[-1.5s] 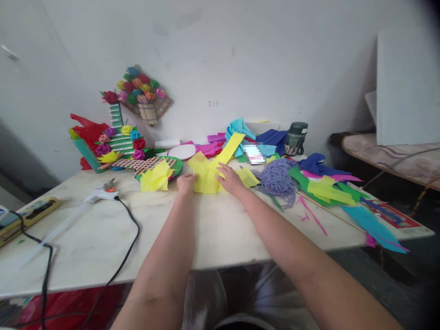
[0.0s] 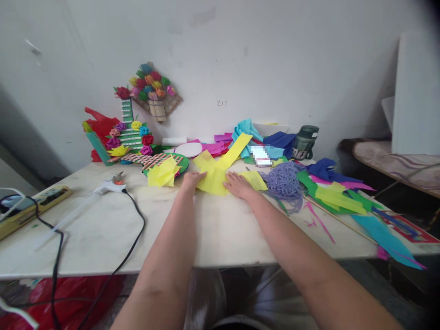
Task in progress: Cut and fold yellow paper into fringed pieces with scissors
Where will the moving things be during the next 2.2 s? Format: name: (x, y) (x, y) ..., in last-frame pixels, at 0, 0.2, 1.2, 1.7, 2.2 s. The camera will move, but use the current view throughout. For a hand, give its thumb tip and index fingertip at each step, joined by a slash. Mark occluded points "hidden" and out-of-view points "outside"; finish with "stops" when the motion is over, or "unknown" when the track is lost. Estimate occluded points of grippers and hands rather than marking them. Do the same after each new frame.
right hand: (224, 182)/(226, 174) (224, 183)/(227, 175) (220, 181)/(222, 174) (230, 174)/(228, 168) (232, 177)/(228, 169)

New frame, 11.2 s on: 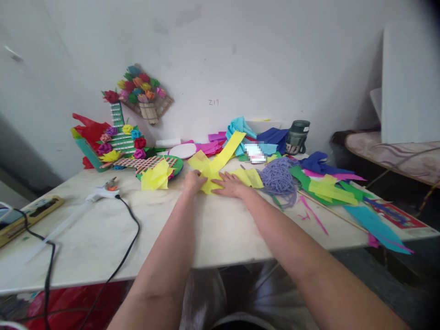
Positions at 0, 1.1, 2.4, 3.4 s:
left hand: (206, 179)/(203, 177) (207, 184)/(206, 177) (214, 180)/(208, 173) (202, 171)/(198, 169)

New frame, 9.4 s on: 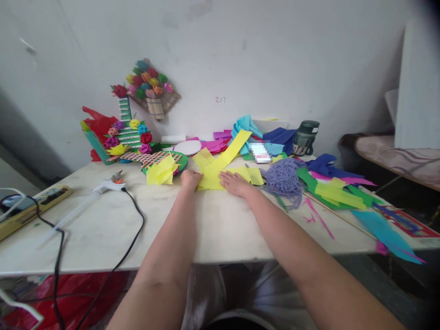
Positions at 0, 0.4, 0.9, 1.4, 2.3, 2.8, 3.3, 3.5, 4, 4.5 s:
left hand: (202, 177)/(200, 176) (203, 177)/(200, 176) (203, 176)/(200, 175) (207, 177)/(203, 177) (218, 178)/(212, 177) (220, 183)/(207, 182) stops

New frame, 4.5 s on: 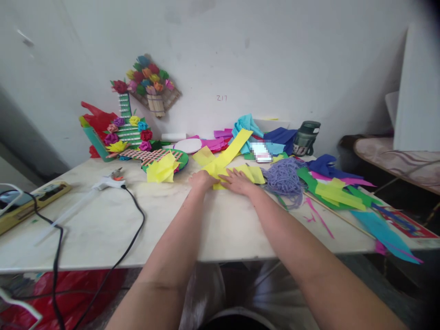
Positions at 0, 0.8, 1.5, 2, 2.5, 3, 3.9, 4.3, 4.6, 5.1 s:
yellow crepe paper sheet: (219, 181) (222, 179) (224, 178) (226, 179) (227, 180) (225, 182) (224, 181) (225, 180) (228, 175) (231, 173)
left hand: (219, 181)/(209, 179) (220, 176)/(217, 179) (222, 179)/(220, 180) (222, 182)/(220, 180) (223, 181)/(221, 176) (221, 182)/(219, 176) (222, 179)/(219, 177) (224, 177)/(222, 177) (220, 173)/(219, 171) (223, 170)/(221, 170)

